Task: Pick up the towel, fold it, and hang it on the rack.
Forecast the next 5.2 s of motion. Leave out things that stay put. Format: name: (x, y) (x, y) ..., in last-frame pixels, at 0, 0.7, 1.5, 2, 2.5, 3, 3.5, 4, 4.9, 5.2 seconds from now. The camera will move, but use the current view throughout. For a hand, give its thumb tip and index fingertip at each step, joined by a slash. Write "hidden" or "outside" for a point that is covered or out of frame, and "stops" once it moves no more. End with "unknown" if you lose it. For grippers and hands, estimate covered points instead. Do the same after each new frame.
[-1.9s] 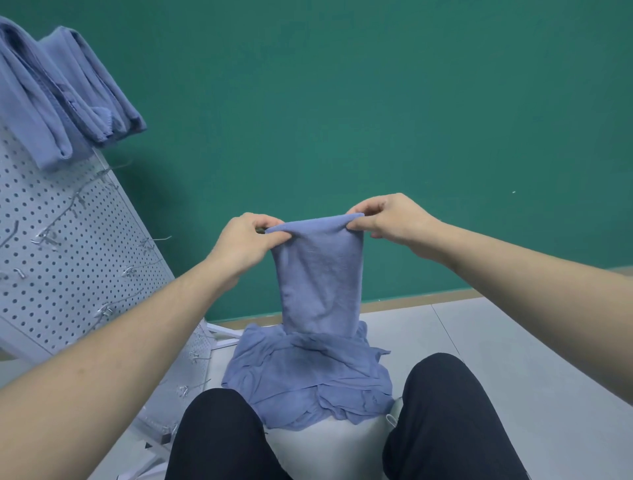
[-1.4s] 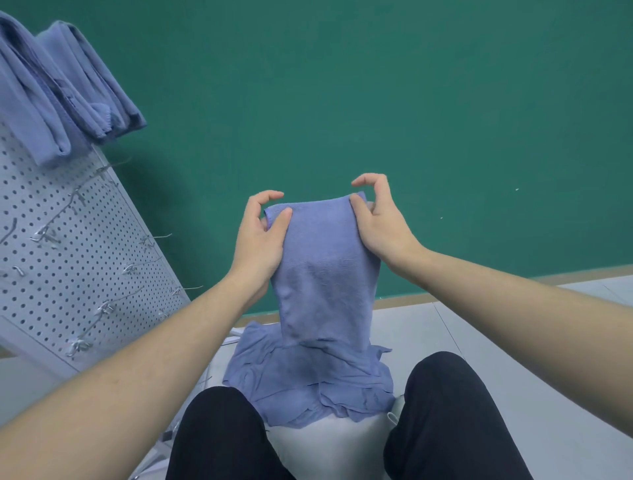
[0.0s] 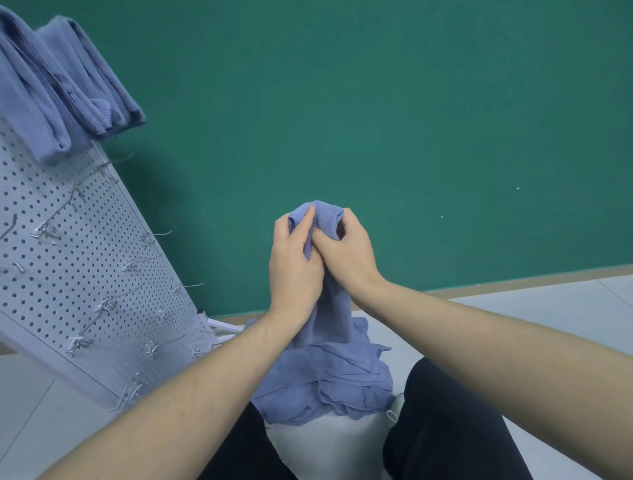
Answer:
blue towel: (328, 287) (309, 267) (323, 269) (328, 296) (302, 291) (221, 251) (75, 176) outside outside outside
left hand: (312, 240)/(313, 205) (291, 217)/(301, 218) (289, 200)/(302, 201) (263, 261)/(266, 260) (309, 251)/(295, 257) (214, 214)/(205, 230) (34, 133)/(58, 136) outside outside outside
right hand: (313, 230)/(323, 232) (323, 236)/(331, 228) (307, 283)/(315, 267) (310, 281)/(313, 256) (291, 276)/(306, 242) (216, 231)/(227, 231) (85, 117)/(84, 118) (23, 91)/outside outside outside

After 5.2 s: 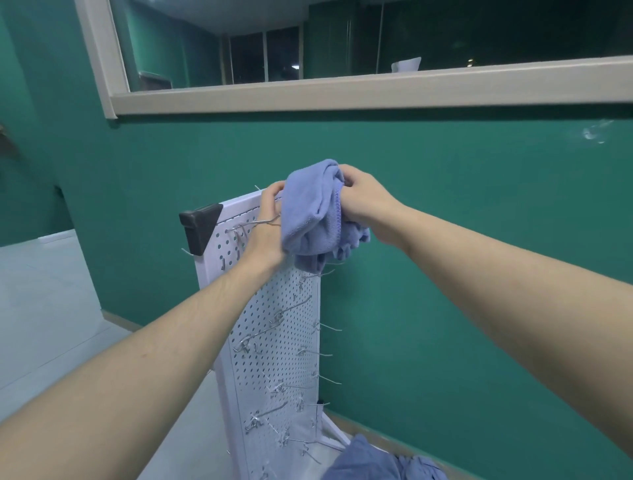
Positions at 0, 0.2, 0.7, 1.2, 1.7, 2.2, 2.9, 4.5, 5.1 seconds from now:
blue towel: (313, 208) (307, 208) (308, 223) (312, 224) (306, 226) (307, 234) (299, 219) stops
left hand: (304, 211)/(292, 187) (282, 199)/(279, 174) (290, 220)/(291, 190) (293, 230)/(284, 197) (289, 243)/(285, 201) (301, 259)/(293, 223) (377, 337)/(366, 342) outside outside
right hand: (326, 186)/(317, 185) (319, 187)/(320, 194) (325, 205)/(316, 206) (300, 200)/(304, 215) (291, 195)/(301, 199) (302, 215)/(306, 224) (373, 299)/(376, 294) outside outside

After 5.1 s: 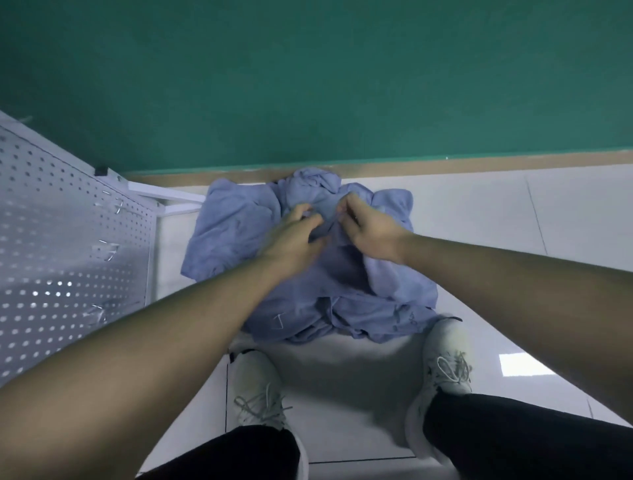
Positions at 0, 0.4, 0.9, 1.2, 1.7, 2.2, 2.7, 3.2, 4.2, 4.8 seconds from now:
blue towel: (351, 257) (350, 285) (564, 441) hidden hidden hidden hidden hidden hidden hidden
left hand: (322, 241)/(314, 239) (313, 215)/(302, 231) unknown
right hand: (345, 216)/(340, 218) (350, 248)/(371, 235) unknown

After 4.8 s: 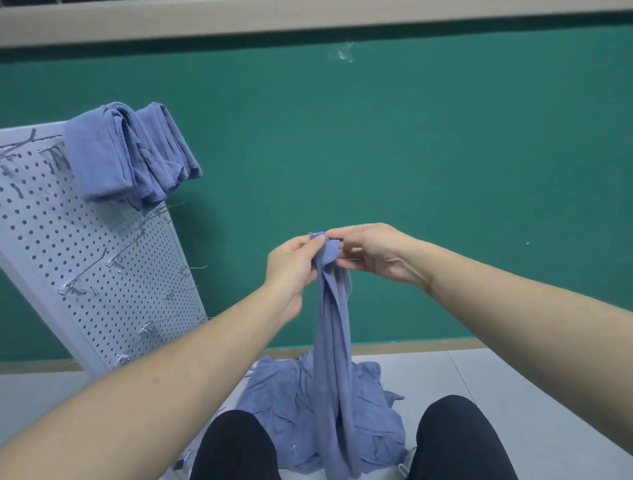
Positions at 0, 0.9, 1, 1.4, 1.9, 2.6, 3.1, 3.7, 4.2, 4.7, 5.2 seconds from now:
blue towel: (334, 346) (342, 342) (343, 343) (347, 355) (347, 354) (322, 350) (358, 341) (339, 337) (329, 332) (362, 351) (336, 333)
left hand: (324, 240)/(326, 240) (328, 241)/(334, 242) (329, 241)/(337, 243) (340, 243)/(342, 245) (325, 236)/(331, 251) (293, 246)/(286, 263) (288, 248)/(297, 259) (301, 244)/(307, 244) (310, 247)/(319, 251) (319, 254)/(333, 263) (303, 248)/(322, 261)
right hand: (334, 246)/(324, 239) (331, 242)/(333, 241) (331, 244)/(332, 244) (334, 240)/(336, 241) (339, 264)/(359, 258) (359, 279)/(379, 275) (357, 252)/(384, 244) (361, 245)/(356, 235) (357, 227)/(348, 239) (349, 246)/(329, 273) (354, 256)/(345, 260)

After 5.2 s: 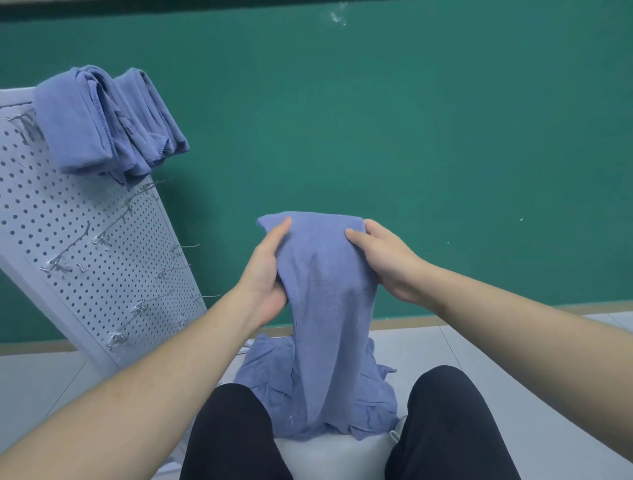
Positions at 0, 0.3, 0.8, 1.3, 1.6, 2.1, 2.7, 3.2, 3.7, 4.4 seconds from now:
blue towel: (329, 307) (341, 315) (343, 329) (351, 309) (362, 319) (334, 324) (351, 321) (335, 334) (352, 333) (355, 335)
left hand: (294, 221)/(314, 235) (322, 270)/(326, 262) (311, 251)/(314, 244) (337, 274)/(319, 234) (342, 279)/(318, 233) (318, 258)/(295, 227) (331, 279)/(334, 260) (307, 276)/(305, 260) (333, 292)/(334, 262) (329, 296)/(322, 261)
right hand: (347, 229)/(338, 234) (357, 234)/(348, 237) (355, 238)/(346, 252) (367, 243)/(366, 249) (369, 245)/(387, 256) (359, 276)/(353, 271) (360, 255)/(358, 253) (359, 273)/(346, 269) (370, 256)/(366, 249) (370, 261)/(352, 263)

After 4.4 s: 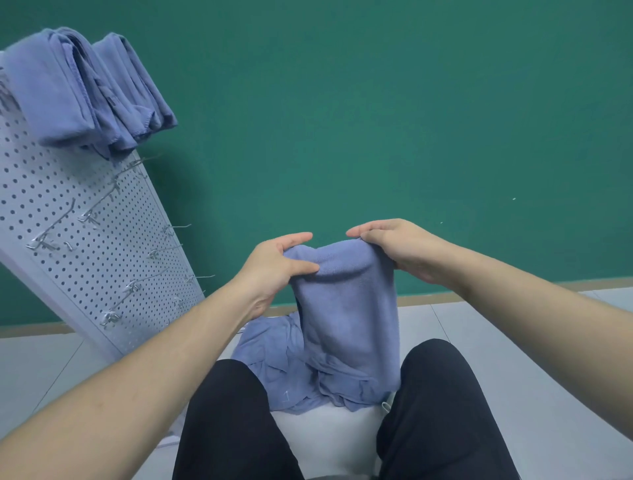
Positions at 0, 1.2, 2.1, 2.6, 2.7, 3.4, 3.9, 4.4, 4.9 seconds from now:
blue towel: (348, 309) (329, 300) (330, 310) (332, 287) (327, 288) (318, 282) (296, 270) (270, 265) (211, 234)
left hand: (323, 270)/(315, 236) (305, 244)/(292, 257) (318, 245)/(317, 245) (316, 236)/(324, 248) (312, 231)/(323, 236) (299, 217)/(312, 221) (242, 198)/(274, 197) (169, 251)/(182, 239) (185, 201)/(190, 204)
right hand: (363, 236)/(346, 238) (362, 231)/(361, 239) (333, 237)/(359, 234) (332, 235)/(347, 240) (320, 234)/(337, 241) (329, 240)/(343, 221) (290, 289)/(294, 268) (274, 249)/(275, 224) (198, 202)/(197, 182)

